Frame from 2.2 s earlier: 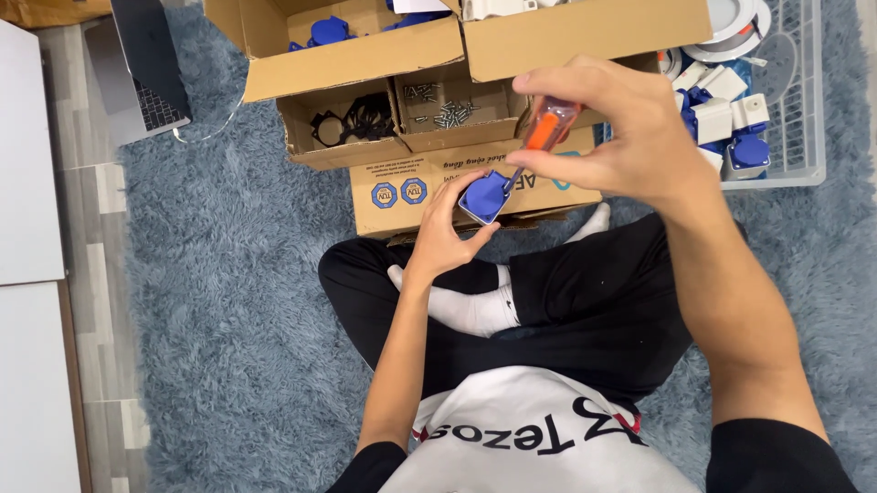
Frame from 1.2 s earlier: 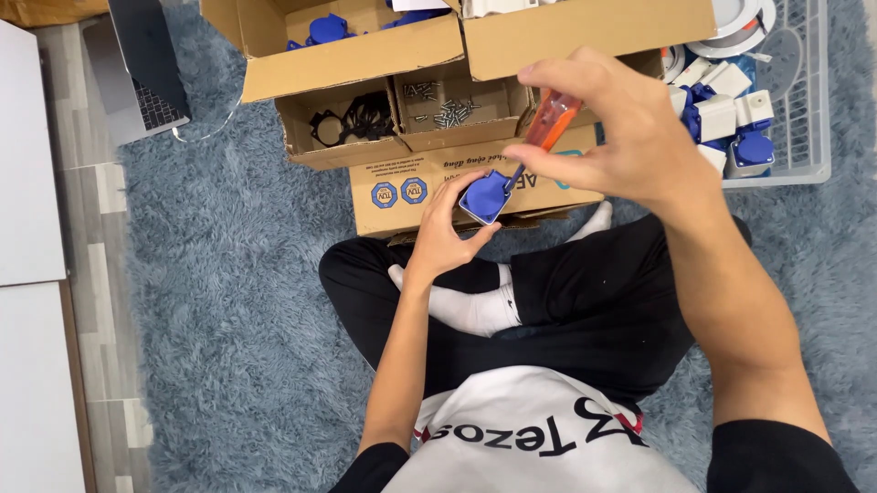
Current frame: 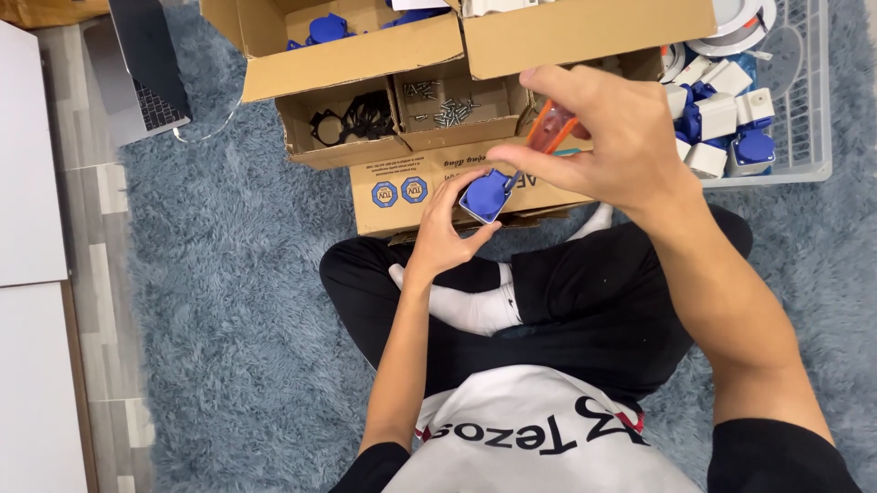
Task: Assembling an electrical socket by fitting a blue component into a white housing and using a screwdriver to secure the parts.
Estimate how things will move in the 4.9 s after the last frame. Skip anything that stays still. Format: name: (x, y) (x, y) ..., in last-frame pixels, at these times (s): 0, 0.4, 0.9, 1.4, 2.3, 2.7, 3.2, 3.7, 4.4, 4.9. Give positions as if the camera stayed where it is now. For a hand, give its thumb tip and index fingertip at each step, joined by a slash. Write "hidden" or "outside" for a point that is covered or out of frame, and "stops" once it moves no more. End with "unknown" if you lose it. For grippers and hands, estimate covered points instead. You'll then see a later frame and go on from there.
orange-handled screwdriver: (540, 144) (535, 143) (536, 143) (534, 149) (526, 145) (521, 146) (536, 101) (489, 103) (605, 174) (617, 255)
left hand: (495, 227)/(484, 171) (495, 226)/(483, 170) (495, 228)/(484, 172) (497, 227)/(484, 172) (500, 227)/(483, 172) (506, 222)/(479, 170) (509, 223)/(473, 175) (506, 210)/(468, 170) (453, 223)/(430, 193) (466, 247)/(458, 223)
right hand: (494, 141)/(531, 76) (567, 160)/(518, 81) (497, 134)/(524, 81) (558, 164)/(514, 98) (528, 168)/(520, 86) (515, 171)/(521, 92) (570, 100)/(618, 63) (498, 116)/(507, 93) (651, 196)/(700, 191) (683, 273)/(730, 266)

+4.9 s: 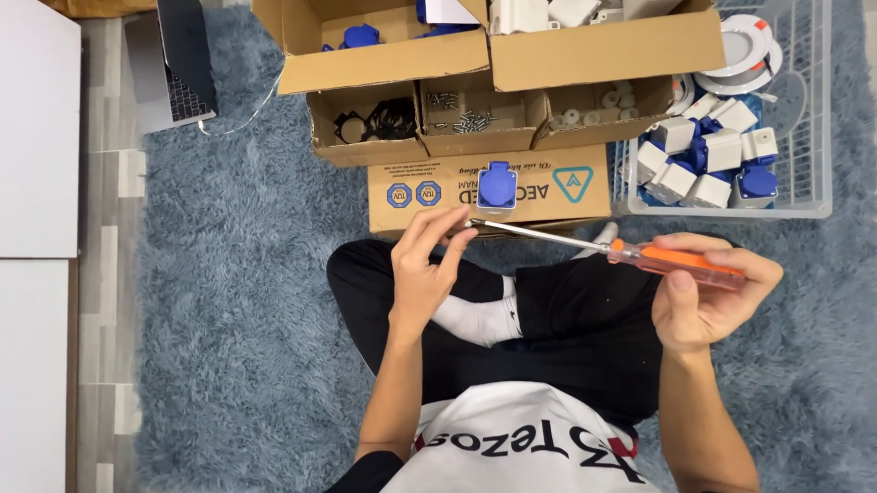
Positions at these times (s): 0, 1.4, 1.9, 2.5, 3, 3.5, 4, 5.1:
orange-handled screwdriver: (617, 249) (617, 245) (645, 231) (618, 154) (573, 148) (570, 150) (571, 157) (574, 160)
small silver screw: (467, 223) (479, 239) (500, 253) (530, 199) hidden hidden hidden hidden
left hand: (472, 233)/(466, 208) (472, 249)/(471, 240) (493, 249)/(497, 223) (499, 214)/(492, 164) (507, 220)/(488, 166) stops
right hand: (679, 269)/(723, 263) (679, 248)/(711, 228) (697, 227)/(768, 190) (626, 147)/(690, 86) (573, 154)/(599, 82) (540, 149)/(576, 84) (581, 174)/(575, 91) (592, 175)/(575, 92)

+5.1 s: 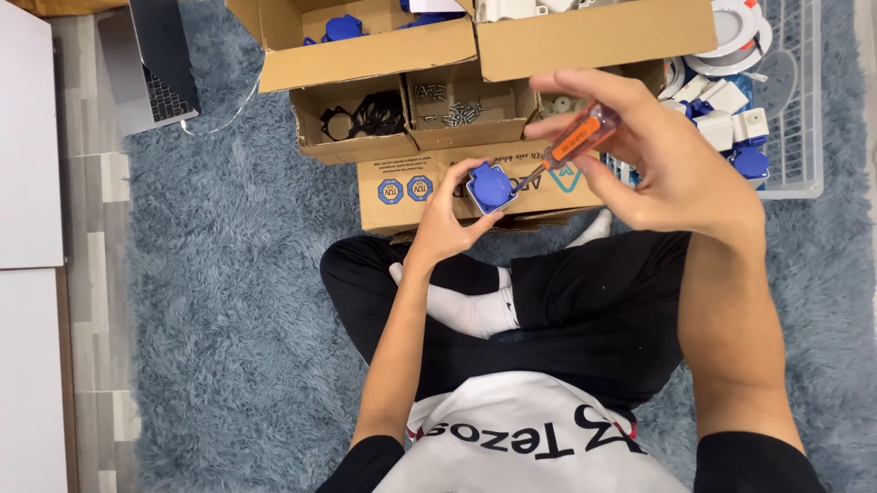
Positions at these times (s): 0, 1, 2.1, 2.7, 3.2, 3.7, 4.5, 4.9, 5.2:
orange-handled screwdriver: (563, 149) (559, 145) (554, 147) (553, 148) (549, 147) (550, 148) (546, 146) (561, 164) (626, 205)
right hand: (582, 163)/(562, 80) (572, 165)/(556, 77) (559, 158)/(551, 83) (525, 152)/(544, 92) (546, 159)/(534, 101) (527, 155)/(536, 98) (530, 171)/(549, 94) (537, 168)/(580, 102) (656, 194)/(718, 149)

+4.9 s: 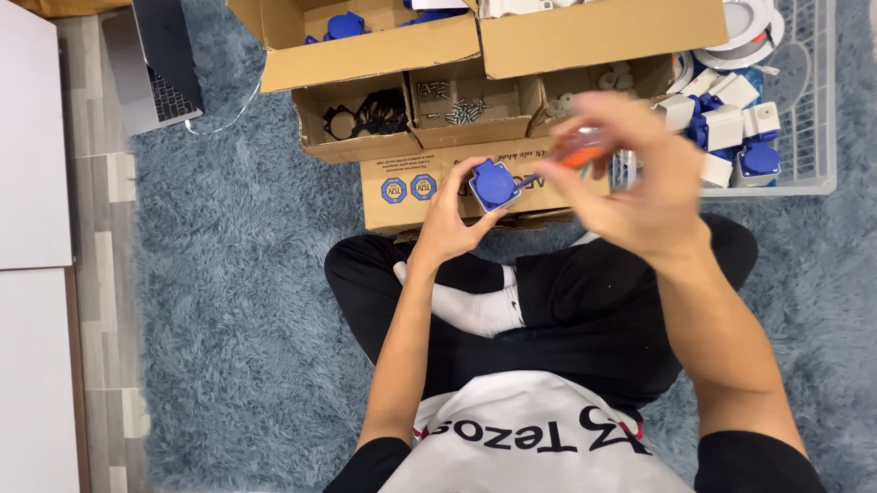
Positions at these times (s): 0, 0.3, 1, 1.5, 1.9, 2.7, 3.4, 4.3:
blue and white electrical socket: (493, 186) (493, 187) (472, 186) stops
orange-handled screwdriver: (566, 162) (633, 203) (550, 257) (555, 234) (555, 234) (571, 227) (582, 141) (517, 110)
left hand: (500, 214)/(485, 161) (498, 215)/(488, 159) (456, 229)/(453, 209) (481, 297)/(488, 285) (492, 296)/(498, 289) (497, 295)/(501, 289) stops
right hand: (541, 166)/(586, 98) (664, 192)/(729, 147) (561, 271)/(560, 257) (605, 208)/(598, 175) (551, 237)/(545, 219) (601, 236)/(602, 221) (636, 159)/(678, 142) (537, 125)/(548, 107)

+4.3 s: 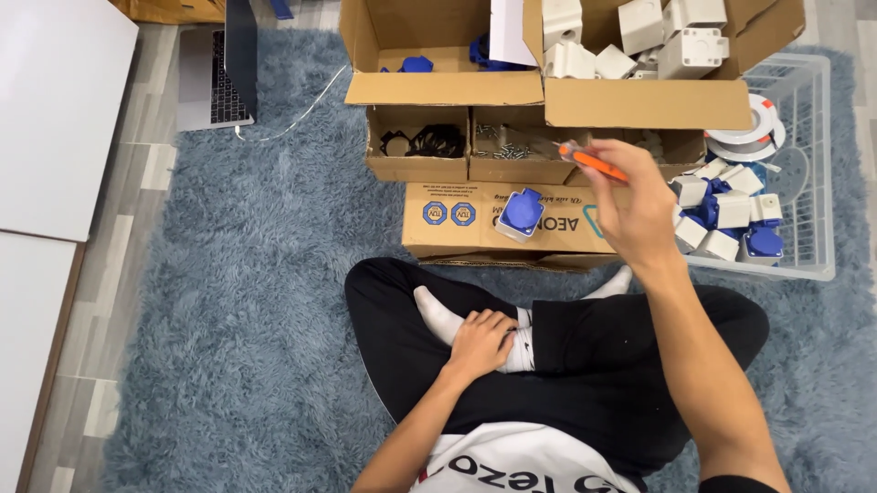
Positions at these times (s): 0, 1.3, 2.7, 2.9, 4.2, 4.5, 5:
orange-handled screwdriver: (570, 152) (580, 318) (614, 316) (612, 306) (602, 183) (586, 177) (581, 176)
small silver screw: hidden (470, 302) (515, 349) (544, 353) (556, 230) hidden hidden
left hand: (512, 334)/(515, 327) (466, 302)/(473, 292) (510, 320)/(515, 278) (497, 245)/(520, 207) (513, 242)/(514, 196) stops
right hand: (587, 165)/(600, 151) (631, 327)/(638, 320) (658, 301)/(681, 270) (644, 295)/(665, 252) (611, 175)/(644, 123) (592, 189)/(607, 114) (546, 167)/(597, 104)

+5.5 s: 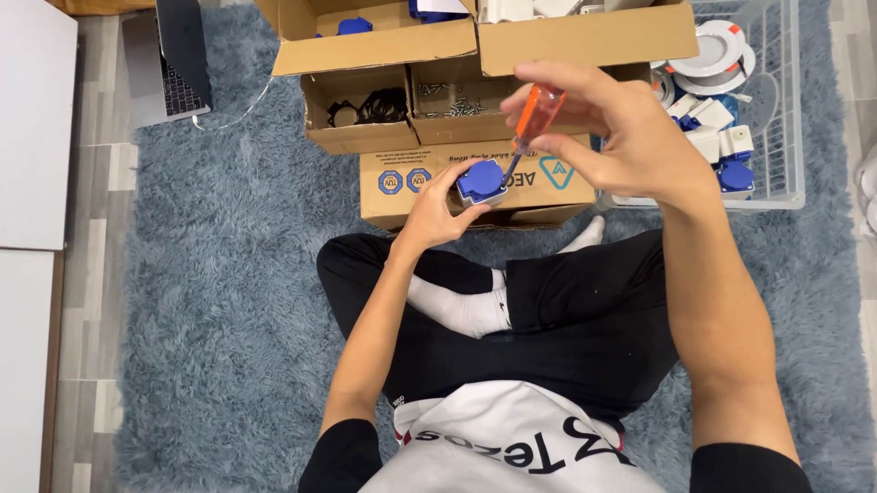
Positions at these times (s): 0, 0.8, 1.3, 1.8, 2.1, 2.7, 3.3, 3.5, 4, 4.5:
right hand: (540, 152)/(522, 73) (531, 139)/(527, 67) (513, 138)/(532, 66) (548, 147)/(523, 63) (547, 153)/(529, 72) (498, 141)/(521, 80) (523, 152)/(519, 82) (513, 137)/(526, 76) (551, 156)/(518, 75) (505, 136)/(520, 87)

